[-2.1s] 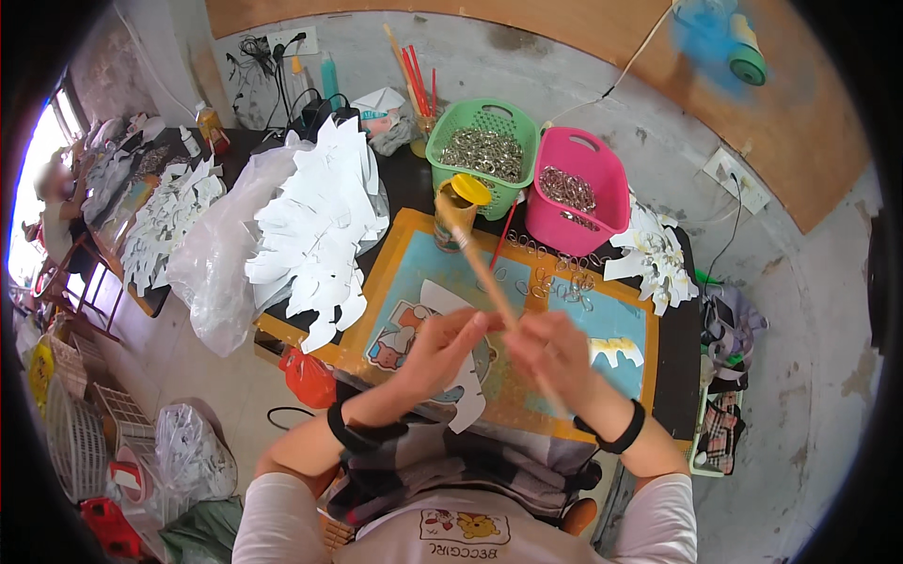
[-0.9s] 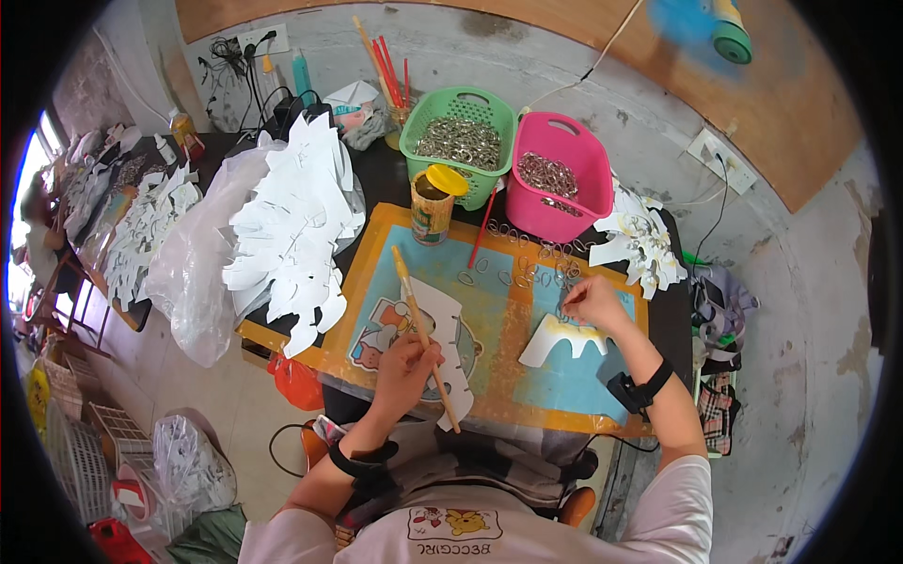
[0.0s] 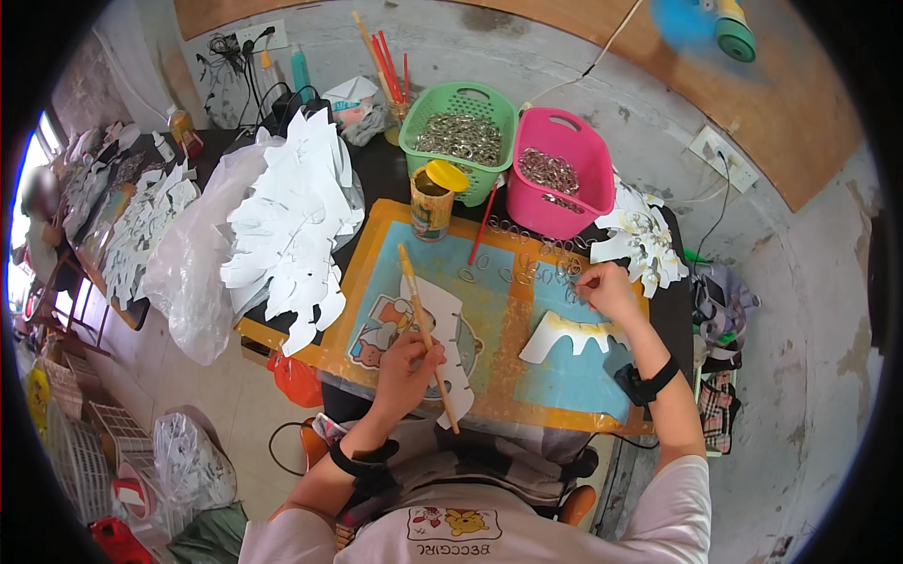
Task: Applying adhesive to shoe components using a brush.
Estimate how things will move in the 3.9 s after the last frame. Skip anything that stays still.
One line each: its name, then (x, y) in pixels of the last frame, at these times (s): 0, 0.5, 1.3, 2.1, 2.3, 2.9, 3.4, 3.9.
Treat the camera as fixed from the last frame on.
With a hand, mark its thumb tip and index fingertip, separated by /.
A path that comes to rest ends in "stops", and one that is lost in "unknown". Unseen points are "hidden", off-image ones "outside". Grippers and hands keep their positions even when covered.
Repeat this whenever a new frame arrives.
small metal ring: hidden hidden (577, 293) (579, 324) stops
right hand: (582, 293)/(580, 291) (571, 306)/(568, 305) (578, 299)/(581, 296) (584, 299)/(586, 297) (573, 279)/(573, 271) (533, 285)/(532, 282) (538, 288)/(542, 279) (543, 289)/(545, 283)

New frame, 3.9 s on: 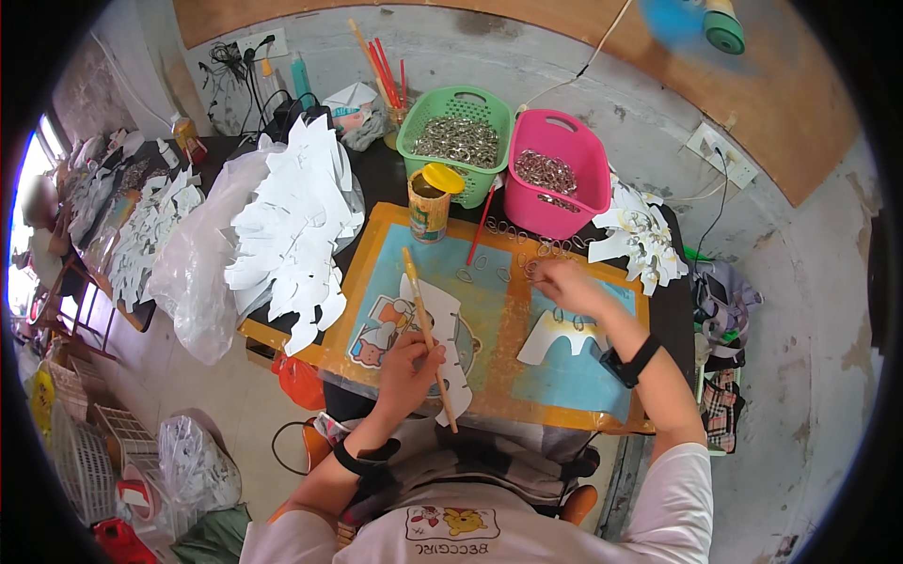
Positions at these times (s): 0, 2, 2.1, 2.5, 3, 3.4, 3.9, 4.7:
wooden glue brush: (429, 338) (434, 341) (434, 341) (433, 341) (482, 348) (515, 350) (521, 343) (561, 397)
white notched shoe piece: (567, 327) (567, 327) (567, 327) (567, 327) (567, 327) (567, 330) (566, 329) (615, 389)
small metal ring: (559, 314) (559, 314) (559, 314) (559, 314) (559, 314) (559, 314) (551, 314) (614, 380)
small metal ring: (535, 279) (595, 325) (595, 325) (595, 325) (595, 325) (595, 325) (591, 325) hidden
small metal ring: hidden (562, 274) (575, 282) (609, 319) (608, 322) (604, 323) (604, 323) hidden
left hand: (438, 351)/(439, 358) (445, 350)/(441, 356) (445, 350)/(441, 355) (443, 350)/(439, 354) (488, 360)/(487, 366) (524, 353)/(518, 363) (534, 343)/(525, 357) (569, 392)/(569, 404)
right hand: (542, 288)/(543, 283) (571, 284)/(572, 281) (581, 289)/(582, 285) (619, 314)/(618, 312) (617, 313)/(616, 313) (630, 312)/(632, 302) (622, 347)/(629, 336) (618, 427)/(619, 408)

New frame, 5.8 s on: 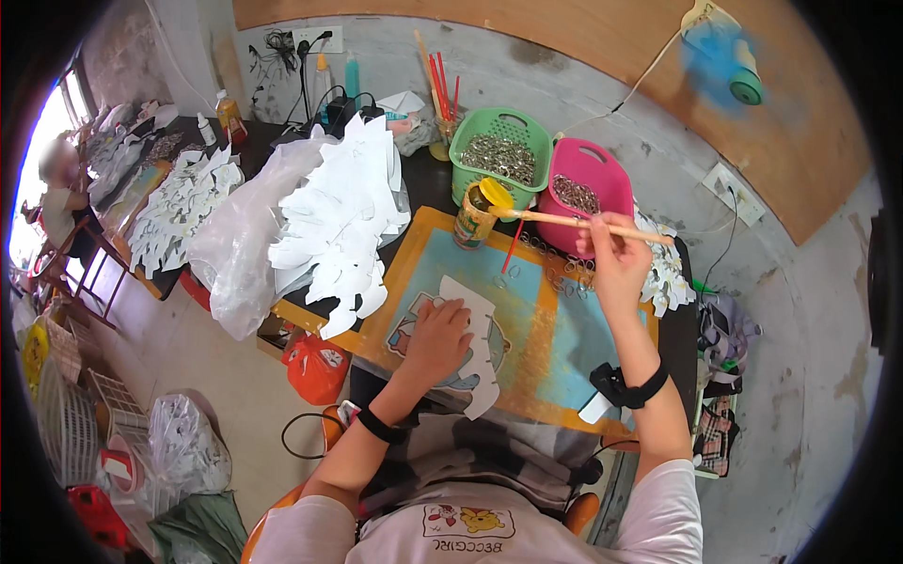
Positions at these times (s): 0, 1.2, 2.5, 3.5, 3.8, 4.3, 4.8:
wooden glue brush: (578, 223) (508, 389) (535, 432) (533, 435) (533, 438) (530, 438) (539, 457)
left hand: (470, 336)/(470, 314) (463, 331)/(459, 307) (530, 437)/(532, 428) (414, 518)/(434, 504) (371, 439)/(364, 431) (468, 401)/(467, 364) (471, 401)/(469, 372)
right hand: (596, 219)/(595, 219) (509, 404)/(511, 393) (543, 456)/(542, 447) (543, 460)/(542, 449) (542, 462)/(542, 448) (537, 472)/(539, 455) (545, 489)/(544, 471)

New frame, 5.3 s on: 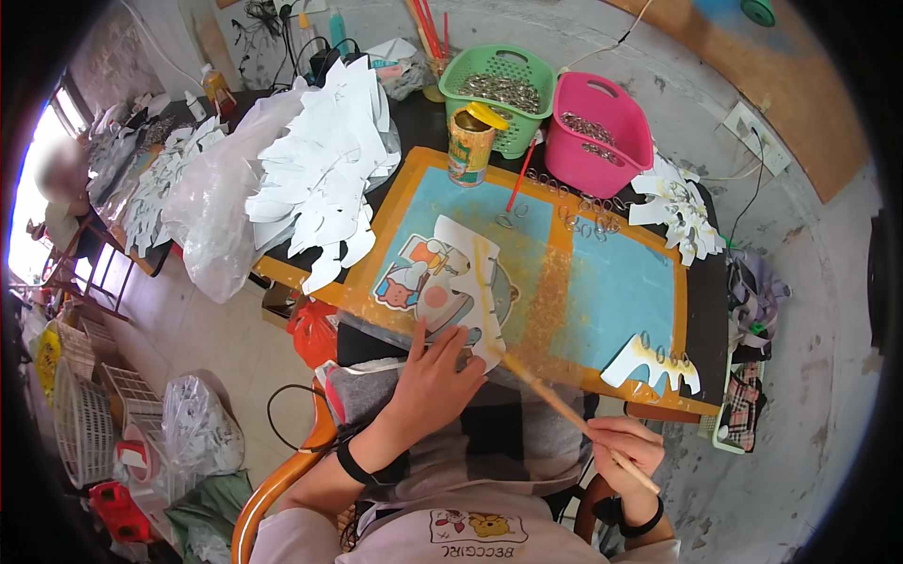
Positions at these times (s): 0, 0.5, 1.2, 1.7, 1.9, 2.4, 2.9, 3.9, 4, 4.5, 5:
wooden glue brush: (577, 420) (591, 407) (585, 377) (563, 363) (575, 356) (578, 345) (575, 331) (575, 327) (559, 325) (570, 326) (590, 327)
left hand: (481, 380)/(476, 365) (465, 374)/(468, 372) (466, 374)/(468, 371) (471, 350)/(472, 330) (467, 332)/(472, 310) (474, 332)/(468, 305) (472, 304)/(469, 283) (467, 297)/(465, 283) unknown
right hand: (595, 445)/(595, 433) (612, 425)/(611, 413) (605, 394)/(605, 385) (588, 377)/(586, 365) (594, 366)/(591, 355) (582, 346)/(582, 334) (571, 328)/(570, 314) (573, 331)/(573, 316) (568, 340)/(568, 324) (584, 336)/(580, 327) (603, 337)/(599, 325)

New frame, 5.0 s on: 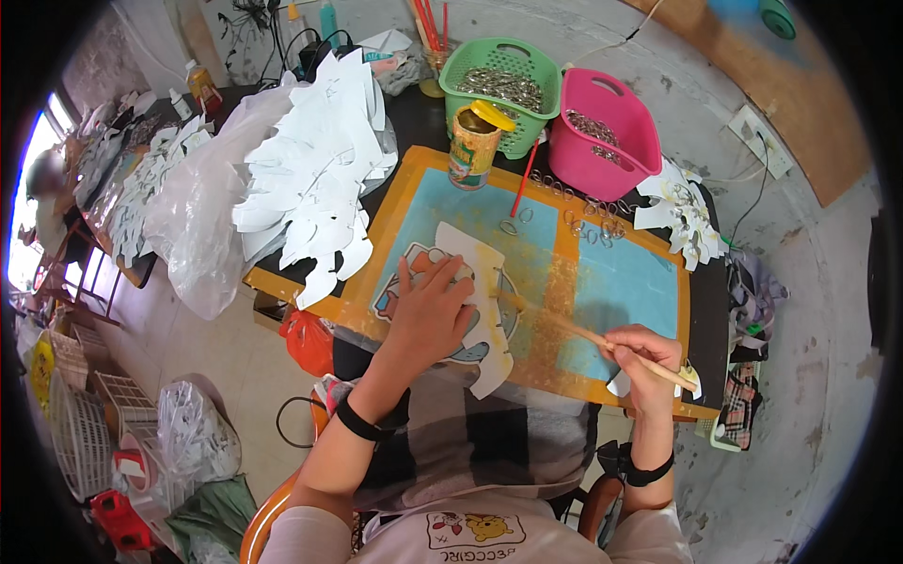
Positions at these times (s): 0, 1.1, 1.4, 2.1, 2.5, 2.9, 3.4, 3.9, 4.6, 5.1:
wooden glue brush: (598, 340) (687, 252) (570, 104) (628, 214) (601, 339) (605, 349) (603, 344) (583, 319) (608, 352) (606, 355)
left hand: (468, 307)/(466, 294) (477, 327)/(469, 295) (472, 314)/(470, 290) (463, 333)/(465, 311) (489, 395)/(476, 348) (490, 396)/(477, 349) (484, 389)/(477, 348) unknown
right hand: (612, 350)/(608, 339) (755, 254)/(739, 260) (560, 80)/(563, 105) (645, 189)/(652, 220) (622, 343)/(628, 341) (625, 344)/(631, 349) (622, 332)/(627, 337) (612, 315)/(619, 324) (632, 339)/(641, 349) (641, 344)/(645, 355)

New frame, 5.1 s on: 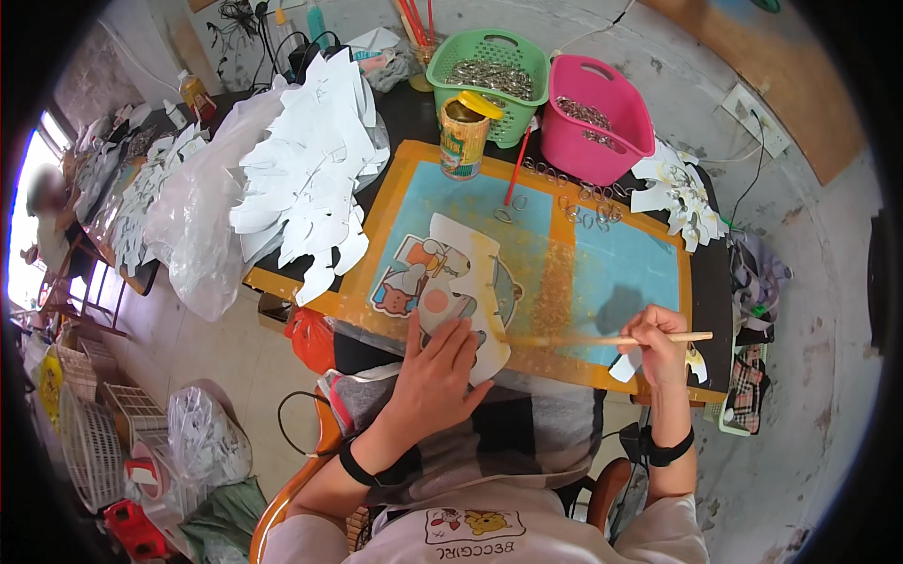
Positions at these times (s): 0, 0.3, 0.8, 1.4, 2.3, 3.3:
wooden glue brush: (607, 340) (606, 347) (596, 333) (599, 342) (624, 340) (428, 342)
left hand: (484, 382)/(477, 338) (487, 384)/(478, 353) (486, 382)/(475, 369) (484, 383)/(474, 366) (469, 373)/(471, 361) (426, 337)/(446, 357)
right hand: (642, 327)/(646, 338) (639, 331)/(644, 342) (638, 325)/(645, 337) (636, 337)/(644, 348) (645, 342)/(649, 351) (501, 383)/(492, 365)

